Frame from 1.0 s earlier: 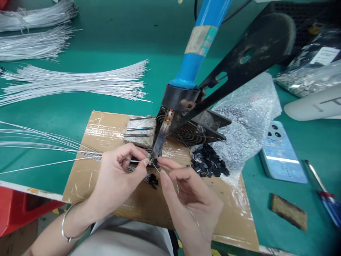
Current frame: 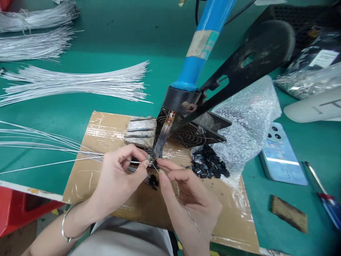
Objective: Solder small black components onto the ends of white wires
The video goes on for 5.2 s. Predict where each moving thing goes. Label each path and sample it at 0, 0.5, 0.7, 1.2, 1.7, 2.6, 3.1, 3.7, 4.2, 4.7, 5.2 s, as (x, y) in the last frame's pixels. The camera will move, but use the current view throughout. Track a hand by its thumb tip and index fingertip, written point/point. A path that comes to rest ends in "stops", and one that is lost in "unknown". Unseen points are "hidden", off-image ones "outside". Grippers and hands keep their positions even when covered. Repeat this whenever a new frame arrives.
thin solder wire: (178, 192) (180, 199) (179, 199) (179, 198) (179, 200) (180, 203) stops

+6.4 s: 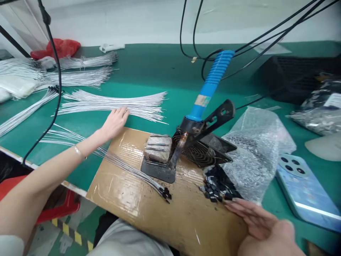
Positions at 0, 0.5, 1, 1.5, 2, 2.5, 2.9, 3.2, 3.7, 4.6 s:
pair of white wires: hidden hidden (110, 149) (114, 169) (114, 170) (101, 164) (106, 162) stops
thin solder wire: hidden hidden hidden (197, 238) (201, 237) (188, 233) (195, 231) (188, 226) (198, 231) (194, 218)
left hand: (129, 122)/(132, 115) (118, 106)/(118, 101) (104, 145)/(108, 148) (112, 164)/(117, 168) (111, 166)/(117, 168) (157, 204)/(157, 211) (160, 196)/(156, 204) (162, 197)/(160, 205) (161, 185)/(156, 194) (160, 185)/(157, 194)

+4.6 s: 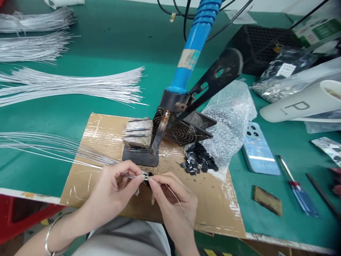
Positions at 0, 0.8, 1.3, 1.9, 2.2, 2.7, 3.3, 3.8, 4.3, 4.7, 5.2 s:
thin solder wire: (177, 199) (177, 197) (173, 192) (176, 189) (176, 192) (176, 192) (176, 192) (174, 192) (174, 190) stops

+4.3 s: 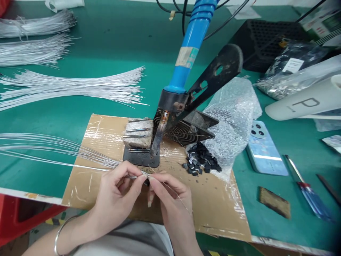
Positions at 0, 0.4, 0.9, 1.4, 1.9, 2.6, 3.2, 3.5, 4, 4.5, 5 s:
pair of white wires: (75, 166) (75, 163) (74, 162) (75, 164) (77, 165) (75, 162) (78, 163) (76, 162) (78, 160) (80, 158) (80, 156)
thin solder wire: (175, 192) (175, 190) (176, 191) (177, 195) (217, 200) (221, 199) (205, 197) (206, 196) (193, 196) (182, 198) (181, 198)
small black component: hidden hidden hidden hidden (185, 166) (188, 167) (178, 170) (182, 170) (163, 175) (151, 174) (150, 174)
left hand: (141, 174)/(140, 185) (141, 176)/(140, 185) (141, 176)/(141, 184) (141, 174)/(141, 184) (141, 172)/(142, 176) (138, 170)/(141, 176) (138, 170)/(139, 176) (138, 171)/(140, 177) (142, 173)/(143, 180) (147, 173)/(148, 182) (145, 173)/(146, 183)
right hand: (150, 177)/(147, 181) (153, 179)/(150, 186) (153, 179)/(150, 186) (151, 177)/(147, 180) (190, 167)/(188, 164) (188, 168)/(191, 171) (180, 171)/(181, 168) (182, 172)/(179, 170) (164, 172)/(164, 173) (153, 172)/(151, 173) (153, 171)/(151, 175)

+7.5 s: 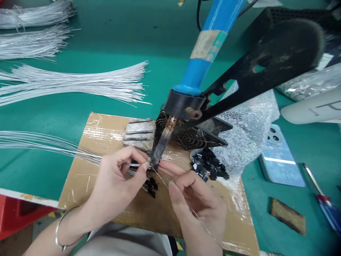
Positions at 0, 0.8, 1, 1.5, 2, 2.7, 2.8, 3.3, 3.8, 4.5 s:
thin solder wire: (192, 210) (190, 209) (190, 209) (190, 210) (189, 209) (187, 209) (188, 209) (186, 209) (184, 208) (182, 208)

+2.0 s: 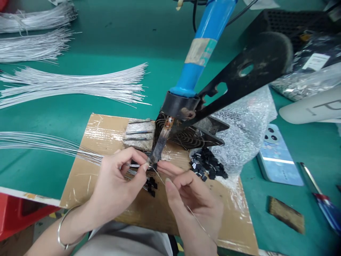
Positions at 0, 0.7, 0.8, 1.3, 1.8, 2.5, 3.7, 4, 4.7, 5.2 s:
pair of white wires: (75, 150) (74, 150) (74, 150) (73, 150) (74, 150) (73, 150) (74, 150) (74, 150) (64, 159) hidden
thin solder wire: (187, 206) (186, 206) (186, 206) (185, 206) (183, 205) (181, 206) (180, 204) (179, 204) (236, 207) (240, 208)
left hand: (143, 163)/(147, 172) (144, 163)/(147, 172) (144, 164)/(147, 172) (143, 163)/(147, 173) (143, 163)/(146, 172) (143, 164)/(147, 173) (142, 166)/(146, 176) (143, 166)/(145, 174) (113, 157)/(120, 157) (89, 96)/(88, 88)
right hand: (166, 176)/(169, 194) (166, 177)/(168, 195) (166, 177)/(169, 195) (166, 177)/(168, 195) (164, 178)/(166, 194) (163, 179)/(165, 194) (161, 177)/(164, 193) (161, 178)/(162, 195) (218, 176)/(218, 183) (220, 181)/(218, 182)

